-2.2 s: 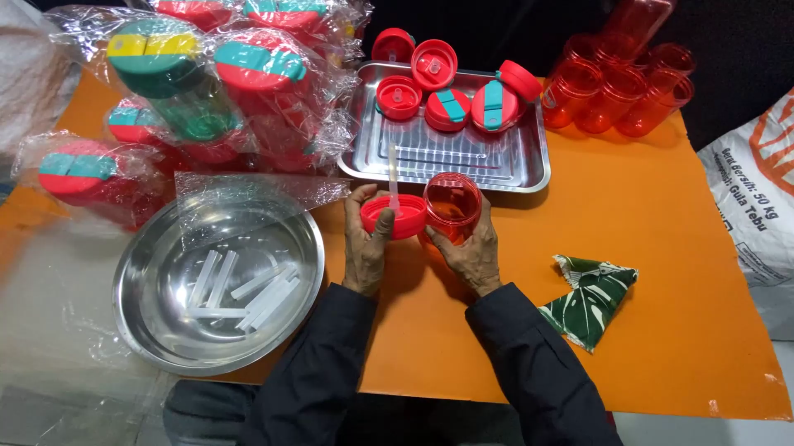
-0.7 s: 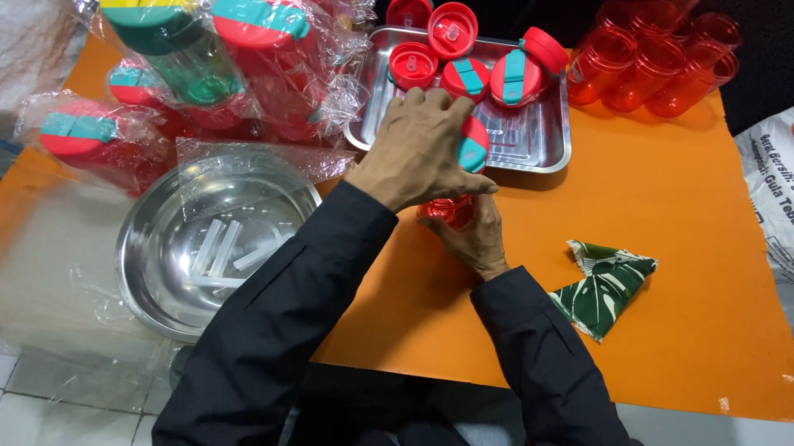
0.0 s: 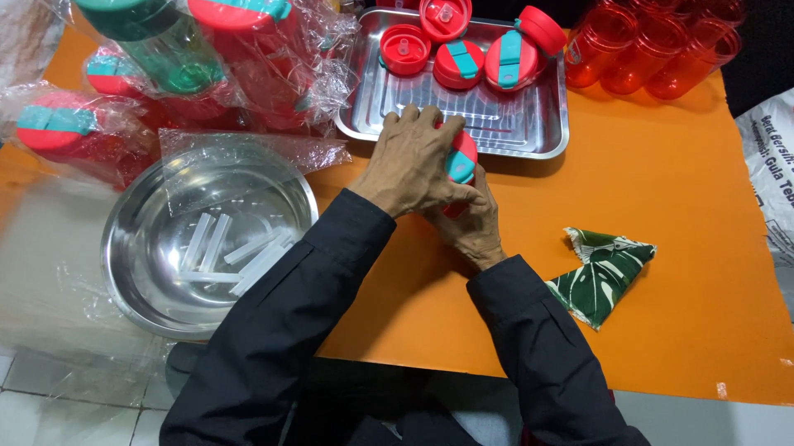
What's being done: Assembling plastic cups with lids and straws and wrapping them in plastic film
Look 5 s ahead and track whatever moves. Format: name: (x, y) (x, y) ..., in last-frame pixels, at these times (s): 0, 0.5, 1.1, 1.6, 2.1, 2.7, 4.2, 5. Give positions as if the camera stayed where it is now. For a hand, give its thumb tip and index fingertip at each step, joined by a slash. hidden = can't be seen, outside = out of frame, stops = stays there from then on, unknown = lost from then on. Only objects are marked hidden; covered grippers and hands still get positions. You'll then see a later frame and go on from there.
red lid with teal flip top and straw: (449, 155) (450, 161) (442, 164) (438, 164) (433, 167) (432, 164) stops
translucent red cup: (449, 198) (449, 200) (436, 205) (430, 202) stops
left hand: (478, 197)/(457, 130) (487, 202)/(428, 90) (461, 200)/(416, 142) (454, 197)/(417, 145) (464, 201)/(420, 144) (463, 200)/(421, 147) (468, 194)/(414, 138) (462, 194)/(413, 139)
right hand: (419, 211)/(457, 163) (428, 217)/(461, 165) (443, 230)/(458, 158) (400, 184)/(450, 108) (445, 203)/(405, 137) (419, 210)/(425, 106) (409, 157)/(452, 114) (418, 183)/(462, 141)

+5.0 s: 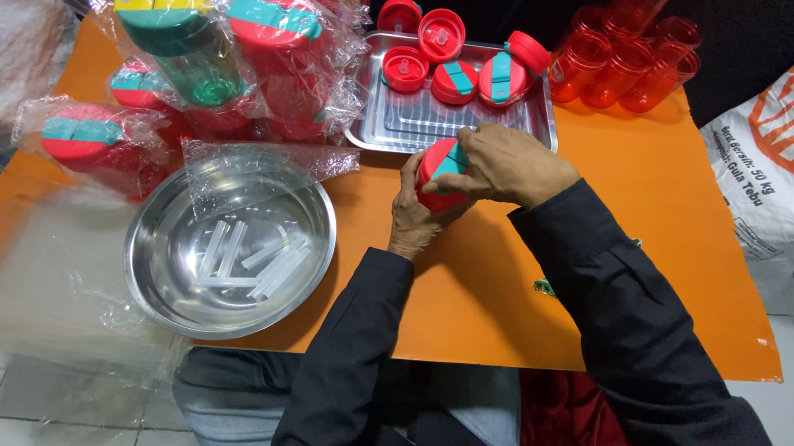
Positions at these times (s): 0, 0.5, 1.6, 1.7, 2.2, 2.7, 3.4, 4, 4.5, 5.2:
red lid with teal flip top and straw: (448, 170) (448, 175) (450, 172) (450, 173) (452, 172) (456, 174) (512, 174) (479, 194) stops
translucent red cup: (442, 204) (441, 207) (444, 207) (443, 207) (445, 209) (451, 209) (498, 207) (475, 211) stops
left hand: (470, 200)/(424, 151) (471, 200)/(424, 155) (470, 202)/(424, 152) (470, 203)/(423, 153) (472, 205)/(426, 154) (456, 208)/(424, 161) (479, 242)/(475, 188) (456, 274)/(451, 254) (212, 400)/(218, 386) (117, 296)/(80, 287)
right hand: (432, 190)/(469, 152) (463, 204)/(424, 133) (449, 214)/(443, 119) (444, 212)/(442, 120) (439, 208)/(455, 127) (427, 212)/(471, 169) (476, 205)/(518, 181) (467, 243)/(513, 219) (312, 346)/(318, 323) (199, 394)/(207, 371)

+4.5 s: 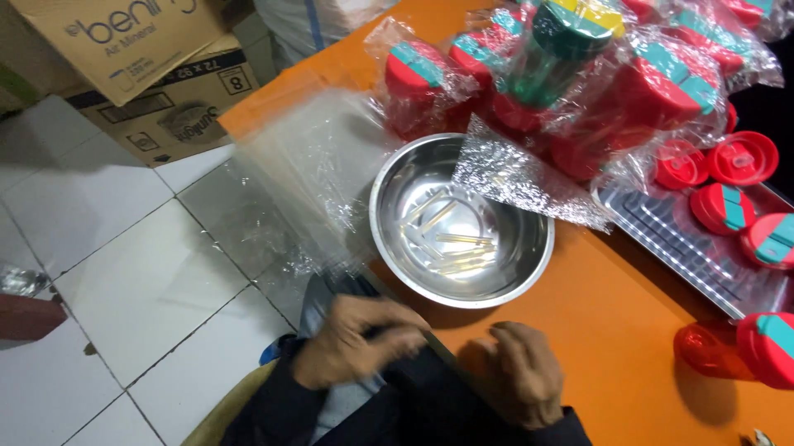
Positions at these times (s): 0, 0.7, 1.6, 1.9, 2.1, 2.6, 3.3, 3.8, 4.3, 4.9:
clear plastic bag: hidden (312, 164) (322, 155) (318, 127) (347, 119) (417, 158) (436, 158) (477, 172) (533, 171) (603, 173)
clear plastic bag: hidden hidden hidden hidden hidden hidden hidden (420, 207) (447, 211) (457, 211)
left hand: (423, 338)/(429, 330) (341, 190)/(328, 167) (292, 190)/(297, 185) (296, 197)/(299, 185) (321, 209)/(325, 185) (318, 170)/(301, 145) (382, 231)/(413, 167) (422, 261)/(443, 212) (407, 238)/(435, 211) (417, 284)/(431, 195)
right hand: (475, 346)/(492, 333) (365, 309)/(381, 297) (368, 313)/(378, 294) (371, 339)/(381, 312) (381, 277)/(439, 216) (469, 209)/(455, 198) (493, 206)/(488, 205) (530, 204)/(515, 203) (567, 221)/(560, 209) (705, 253)/(691, 246)

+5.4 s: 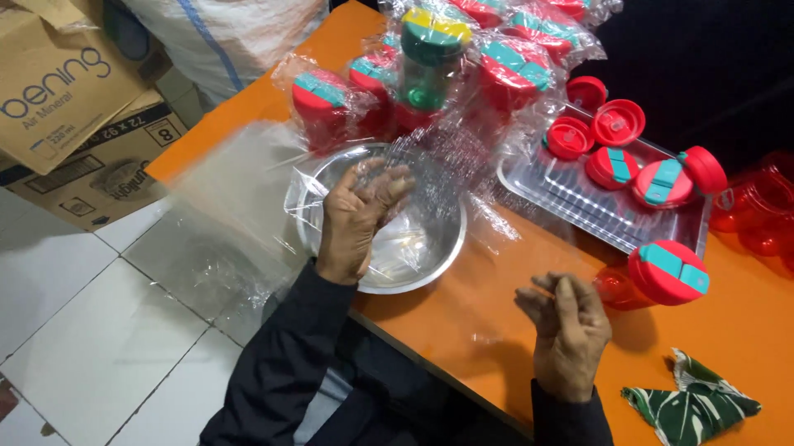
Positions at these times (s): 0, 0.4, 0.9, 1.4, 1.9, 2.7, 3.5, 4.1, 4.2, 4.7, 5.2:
clear plastic bag: (478, 235) (492, 300) (501, 337) (491, 361) (516, 392) (532, 366) (501, 372) (498, 371) (492, 370) (525, 352) (563, 331)
left hand: (401, 185)/(384, 160) (457, 234)/(463, 223) (500, 271)/(490, 271) (501, 256)/(500, 259) (532, 282)/(531, 291) (482, 337)/(542, 294) (534, 304)/(549, 287) (519, 324)/(509, 329) (511, 327)/(506, 330) (526, 307)/(525, 311) (568, 262)/(560, 267)
right hand: (562, 286)/(555, 276) (592, 353)/(554, 312) (570, 306)/(565, 302) (570, 317)/(566, 333) (547, 317)/(581, 255) (646, 350)/(644, 337) (549, 302)/(545, 303) (553, 305)/(548, 309) (557, 307)/(556, 309) (632, 301)/(664, 233) (645, 300)/(674, 235)

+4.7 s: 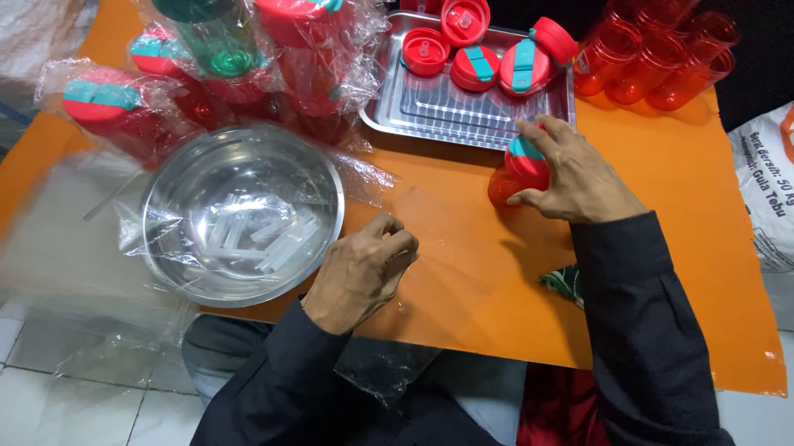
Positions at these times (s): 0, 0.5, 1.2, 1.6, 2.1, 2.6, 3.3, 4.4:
red lid with teal flip top and straw: (532, 157) (534, 158) (598, 96) (571, 78) (531, 128) (509, 131) (493, 139) (466, 170)
translucent red cup: (509, 186) (510, 186) (517, 150) (491, 141) (491, 186) (473, 185) (449, 181) (436, 204)
clear plastic bag: (422, 297) (440, 266) (465, 274) (462, 288) (465, 265) (455, 253) (442, 245) (445, 236)
left hand: (409, 253)/(409, 258) (423, 196)/(417, 205) (463, 211)/(433, 203) (487, 223)/(445, 208) (489, 222)/(456, 187) (481, 216)/(444, 177) (489, 221)/(421, 146) (487, 207)/(404, 139)
right hand: (511, 201)/(517, 125) (522, 196)/(528, 124) (537, 166)/(586, 22) (511, 124)/(557, 29) (489, 171)/(529, 73) (468, 168)/(508, 103) (456, 187)/(495, 80) (436, 215)/(446, 112)

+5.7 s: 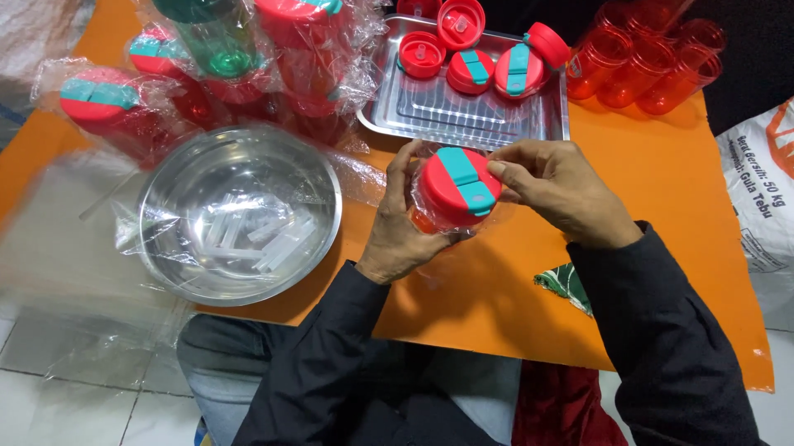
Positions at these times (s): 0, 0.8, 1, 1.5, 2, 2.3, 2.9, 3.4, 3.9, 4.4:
red lid with teal flip top and straw: (460, 183) (456, 187) (461, 182) (442, 189) (442, 176) (444, 181) (453, 176) (459, 154) (471, 146) (473, 146)
translucent red cup: (437, 214) (447, 230) (451, 224) (458, 223) (454, 208) (454, 211) (461, 201) (466, 197) (455, 188) (450, 190)
clear plastic bag: (447, 217) (455, 212) (462, 204) (475, 171) (474, 158) (484, 154) (482, 144) (492, 136) (497, 136) (493, 142)
left hand: (475, 233)/(419, 138) (432, 170)/(434, 164) (423, 158)/(431, 165) (419, 114)/(420, 120) (452, 96)/(439, 100) (454, 101)/(445, 109) (457, 101)/(452, 114) (457, 170)/(436, 179) (437, 235)/(438, 237) (452, 244)/(447, 248)
right hand: (490, 164)/(481, 156) (508, 150)/(487, 144) (526, 143)/(498, 141) (562, 115)/(533, 117) (533, 94)/(526, 84) (477, 158)/(467, 166) (465, 184)/(480, 179) (467, 198)/(474, 154) (472, 175)/(502, 156) (473, 165)/(507, 149)

